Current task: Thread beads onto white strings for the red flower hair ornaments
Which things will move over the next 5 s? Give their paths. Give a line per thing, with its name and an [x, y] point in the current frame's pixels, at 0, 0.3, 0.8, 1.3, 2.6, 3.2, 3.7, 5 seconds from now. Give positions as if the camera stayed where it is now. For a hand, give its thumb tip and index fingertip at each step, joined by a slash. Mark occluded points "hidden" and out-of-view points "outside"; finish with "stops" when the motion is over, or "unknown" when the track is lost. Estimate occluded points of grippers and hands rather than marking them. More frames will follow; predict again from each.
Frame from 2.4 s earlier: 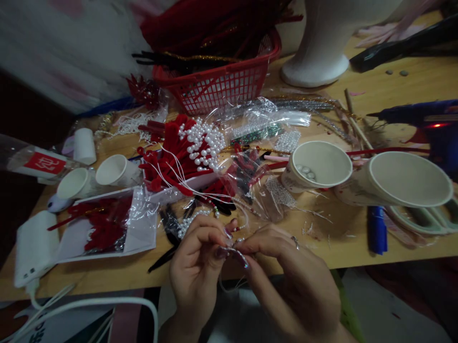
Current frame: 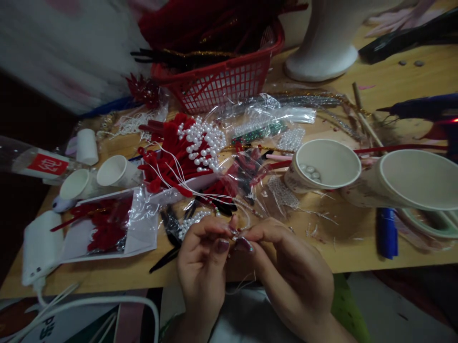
white string with beads: [235, 236] [234, 239] [234, 241] [236, 241] [239, 240] [238, 242] [241, 241] [230, 247]
left hand: [226, 236]/[225, 232] [231, 240]/[229, 244] [227, 242]/[226, 245] [226, 240]/[229, 244] [227, 235]/[230, 241] [225, 237]/[231, 243] [241, 243]/[239, 239] [223, 245]/[226, 249]
right hand: [246, 242]/[242, 243] [244, 247]/[238, 248] [250, 248]/[242, 251] [254, 247]/[244, 251] [256, 245]/[245, 248] [254, 247]/[243, 251] [245, 242]/[241, 244] [240, 262]/[224, 261]

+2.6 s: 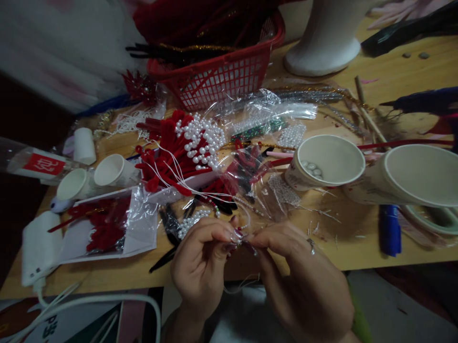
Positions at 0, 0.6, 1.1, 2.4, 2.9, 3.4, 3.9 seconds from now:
white string with beads: [240, 239] [239, 242] [242, 240] [231, 247] [228, 247] stops
left hand: [227, 235]/[231, 240] [225, 237]/[231, 242] [241, 243]/[239, 239] [223, 245]/[226, 249] [221, 234]/[223, 241] [222, 238]/[223, 243] [220, 244]/[227, 250]
right hand: [257, 244]/[246, 248] [255, 246]/[244, 251] [246, 242]/[241, 244] [241, 262]/[224, 261] [236, 254]/[226, 246] [238, 256]/[225, 252] [237, 262]/[226, 264]

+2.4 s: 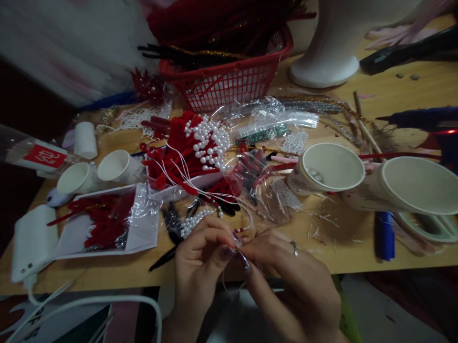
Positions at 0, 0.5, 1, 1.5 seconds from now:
left hand: [231, 243]/[233, 247] [228, 232]/[229, 240] [230, 236]/[230, 242] [227, 242]/[234, 249]
right hand: [247, 260]/[233, 259] [243, 252]/[232, 244] [244, 255]/[231, 250] [244, 260]/[234, 261]

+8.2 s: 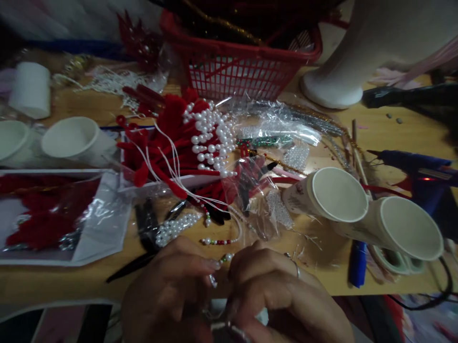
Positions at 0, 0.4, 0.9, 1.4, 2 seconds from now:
white string with beads: [222, 264] [209, 319] outside hidden hidden
left hand: [216, 341]/[218, 275] [195, 338]/[200, 334] [194, 336]/outside unknown
right hand: [240, 330]/[226, 330] [209, 332]/[213, 336] [216, 332]/outside [253, 312]/[251, 332] [228, 301]/[225, 285]

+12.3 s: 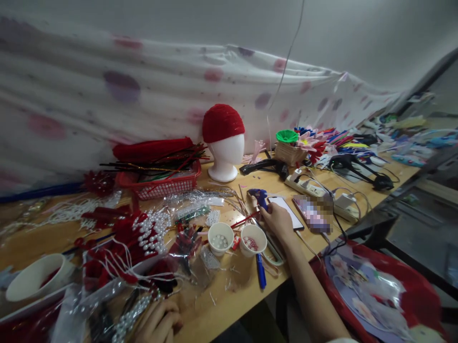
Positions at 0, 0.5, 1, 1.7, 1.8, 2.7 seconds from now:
clear plastic bag of silver pins: [204, 264] [204, 264] [202, 278] [203, 278] [194, 270] [217, 204]
right hand: [261, 207]/[265, 208] [292, 257]/[296, 280] [200, 300]/[203, 268] [216, 285]/[207, 286] [212, 289]/[206, 283] [228, 293]/[222, 299]

